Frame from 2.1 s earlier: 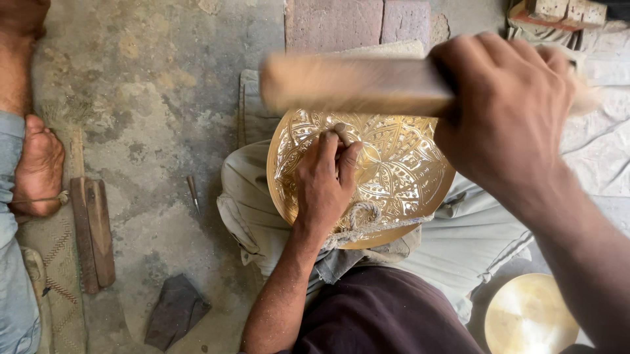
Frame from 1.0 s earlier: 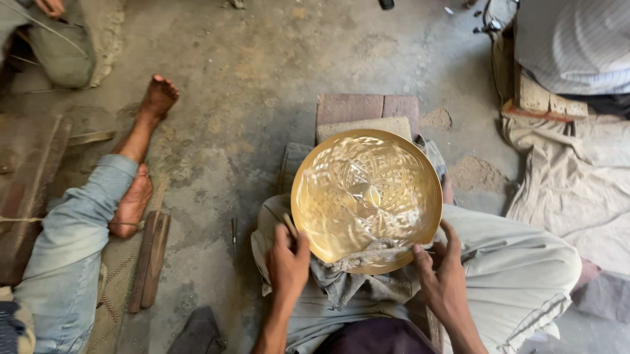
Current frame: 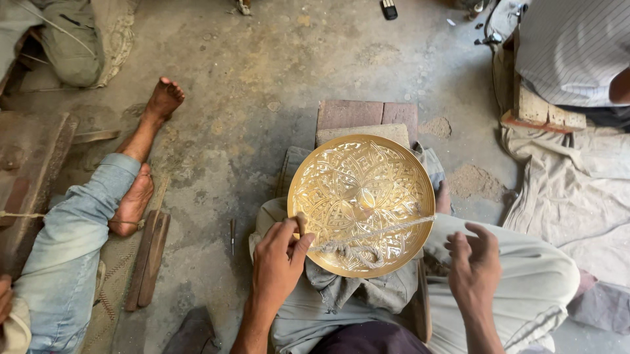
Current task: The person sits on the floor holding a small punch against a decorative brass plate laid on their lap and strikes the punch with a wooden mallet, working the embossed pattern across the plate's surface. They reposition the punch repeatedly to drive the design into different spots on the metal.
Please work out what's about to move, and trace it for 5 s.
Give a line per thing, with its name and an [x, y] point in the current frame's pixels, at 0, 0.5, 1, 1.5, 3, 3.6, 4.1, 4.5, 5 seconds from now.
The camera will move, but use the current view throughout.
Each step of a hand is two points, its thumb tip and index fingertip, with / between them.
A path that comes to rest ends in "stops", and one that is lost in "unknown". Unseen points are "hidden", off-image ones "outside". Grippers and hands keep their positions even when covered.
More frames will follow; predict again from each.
wooden mallet stick: [423, 305] [446, 238] [437, 98] [427, 104] [437, 129] [436, 136] [421, 96] [414, 106] [461, 183]
small metal punch: [300, 224] [355, 163] [352, 164] [351, 174] [366, 166] [356, 173] [352, 164] [353, 169] [373, 170]
left hand: [311, 234]/[303, 223] [365, 172]/[357, 161] [363, 174]/[355, 164] [366, 177]/[357, 173] [370, 179]/[369, 163] [365, 180]/[358, 173] [364, 176]/[354, 171] [362, 180]/[354, 177] [375, 182]/[375, 168]
right hand: [460, 232]/[470, 221] [440, 254]/[450, 264] [436, 165]/[458, 139] [431, 146]/[434, 134] [442, 169]/[446, 158] [436, 177]/[433, 155] [433, 160]/[441, 131] [430, 159]/[425, 147] [438, 220]/[475, 218]

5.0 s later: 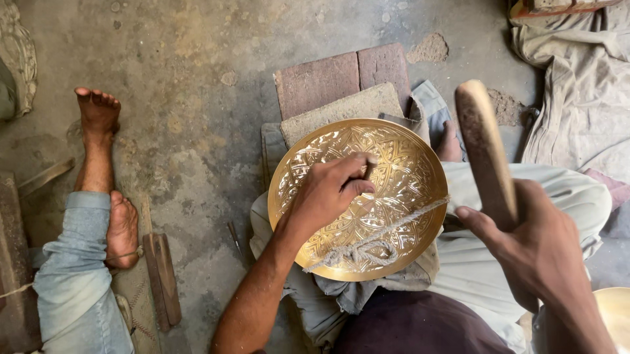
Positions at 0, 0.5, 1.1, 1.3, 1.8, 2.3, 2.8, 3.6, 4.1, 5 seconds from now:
wooden mallet stick: [497, 192] [515, 164] [491, 183] [477, 181] [481, 157] [478, 154] [477, 168] [485, 153] [484, 152] [479, 129]
small metal punch: [368, 167] [384, 172] [378, 174] [383, 172] [382, 168] [378, 167] [377, 165] [371, 163] [367, 164] [362, 162]
left hand: [374, 184]/[370, 163] [378, 186]/[385, 164] [372, 184]/[382, 166] [374, 185]/[380, 168] [377, 185]/[381, 165] [375, 185]/[377, 162] [374, 182]/[373, 164] [369, 180]/[367, 163] [369, 180]/[365, 160] [366, 179]/[359, 162]
right hand: [463, 213]/[509, 197] [477, 213]/[504, 175] [494, 190]/[499, 159] [484, 193]/[482, 166] [483, 179]/[479, 157] [484, 176]/[482, 148] [484, 171]/[485, 140] [500, 158]/[488, 126] [495, 152]/[481, 123] [481, 149]/[476, 123]

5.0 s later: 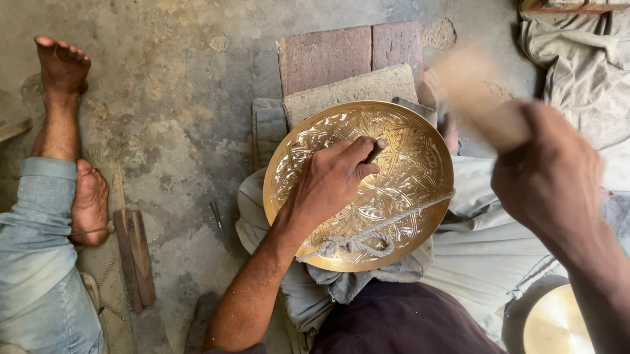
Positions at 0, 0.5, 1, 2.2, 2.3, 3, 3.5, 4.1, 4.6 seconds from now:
wooden mallet stick: [507, 126] [493, 125] [508, 100] [455, 142] [466, 122] [436, 142] [430, 140] [436, 139] [440, 140]
small metal punch: [375, 150] [371, 149] [369, 148] [358, 156] [359, 148] [357, 154] [353, 152] [351, 159] [350, 161]
left hand: [377, 169]/[372, 150] [377, 169]/[368, 151] [376, 167]/[369, 144] [371, 164]/[360, 147] [369, 165]/[358, 145] [367, 166]/[354, 149] [364, 167]/[352, 149] [362, 168]/[349, 154] [361, 170]/[347, 162]
right hand: [505, 146]/[506, 119] [504, 140]/[500, 121] [505, 138]/[506, 109] [450, 135]/[466, 114] [445, 136]/[459, 110] [438, 133]/[441, 119] [434, 136]/[431, 117] [433, 125]/[434, 116] [430, 130]/[428, 122]

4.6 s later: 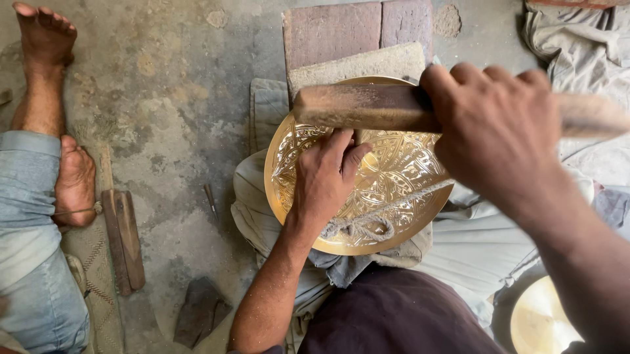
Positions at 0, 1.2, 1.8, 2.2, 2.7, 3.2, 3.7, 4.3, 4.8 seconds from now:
engraved brass plate: [361, 167] [361, 167] [361, 167] [361, 167] [361, 167] [361, 167] [365, 176] [357, 200] [373, 183]
wooden mallet stick: [458, 110] [400, 66] [393, 63] [443, 107] [457, 126] [489, 245] [456, 295] stops
small metal punch: [357, 137] [351, 134] [346, 135] [345, 144] [342, 157] [229, 148] [340, 246] [241, 242] [311, 267]
left hand: [369, 146]/[355, 138] [365, 148]/[348, 144] [363, 148]/[347, 141] [362, 150]/[346, 151] [362, 151]/[349, 149] [247, 157]/[228, 147] [332, 259]/[329, 244] [258, 245]/[240, 244] [328, 270]/[312, 269]
right hand: [444, 105]/[443, 95] [421, 96]/[428, 71] [425, 100]/[427, 75] [424, 99]/[423, 90] [434, 111]/[435, 97] [463, 251]/[484, 248] [425, 242]/[430, 230] [451, 245]/[481, 204] [480, 204]/[489, 165]

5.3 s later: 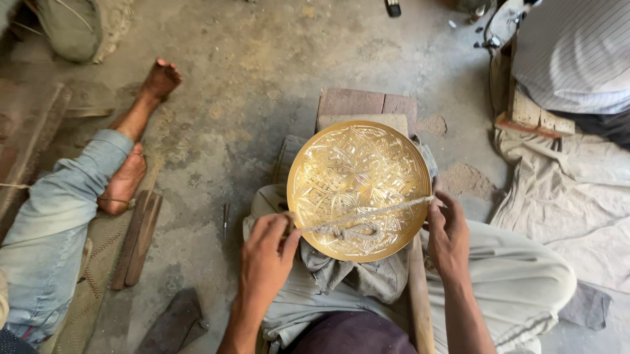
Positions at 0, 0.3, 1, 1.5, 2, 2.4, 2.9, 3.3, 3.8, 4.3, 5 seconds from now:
wooden mallet stick: [419, 300] [422, 298] [435, 110] [414, 109] [424, 119] [443, 143] [449, 116] [422, 129] [412, 128] [393, 110] [431, 161]
small metal punch: [292, 222] [317, 169] [347, 150] [351, 152] [360, 153] [364, 151] [365, 150] [356, 154] [351, 159] [347, 153] [335, 167]
left hand: [298, 231]/[289, 220] [333, 179]/[323, 167] [360, 155]/[350, 151] [363, 158]/[354, 156] [368, 164]/[362, 148] [369, 161]/[366, 151] [369, 163]/[364, 147] [365, 163]/[356, 159] [360, 162]/[351, 159] [358, 161]/[351, 161] [353, 163]/[343, 160]
right hand: [436, 204]/[438, 191] [409, 243]/[420, 235] [432, 134]/[442, 104] [431, 119]/[417, 98] [445, 134]/[432, 113] [459, 150]/[454, 131] [437, 144]/[443, 120] [431, 134]/[426, 120] [418, 131]/[416, 113] [415, 130]/[408, 116] [434, 162]/[439, 149]

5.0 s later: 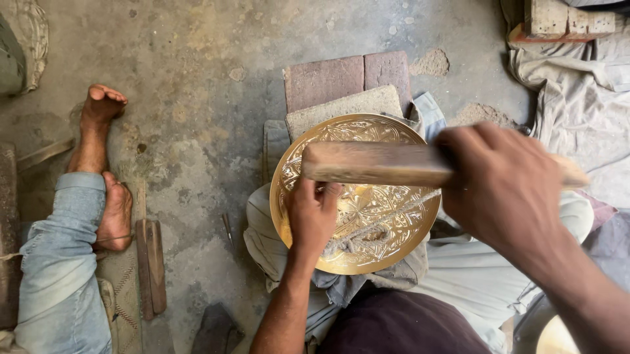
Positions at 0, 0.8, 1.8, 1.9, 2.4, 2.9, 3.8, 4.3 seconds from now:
wooden mallet stick: [438, 167] [440, 129] [425, 117] [419, 141] [417, 115] [409, 113] [420, 141] [405, 141]
small metal punch: [321, 187] [364, 159] [361, 160] [361, 159] [359, 159] [356, 159] stops
left hand: [341, 177]/[328, 173] [372, 177]/[363, 160] [367, 176]/[361, 157] [368, 177]/[361, 155] [367, 175]/[356, 158] [366, 175]/[355, 161] stops
right hand: [442, 164]/[447, 145] [450, 173]/[461, 146] [443, 153]/[447, 127] [441, 154]/[446, 131] [444, 152]/[445, 129] [441, 147]/[439, 127] [429, 141]/[428, 131] [423, 143]/[422, 131]

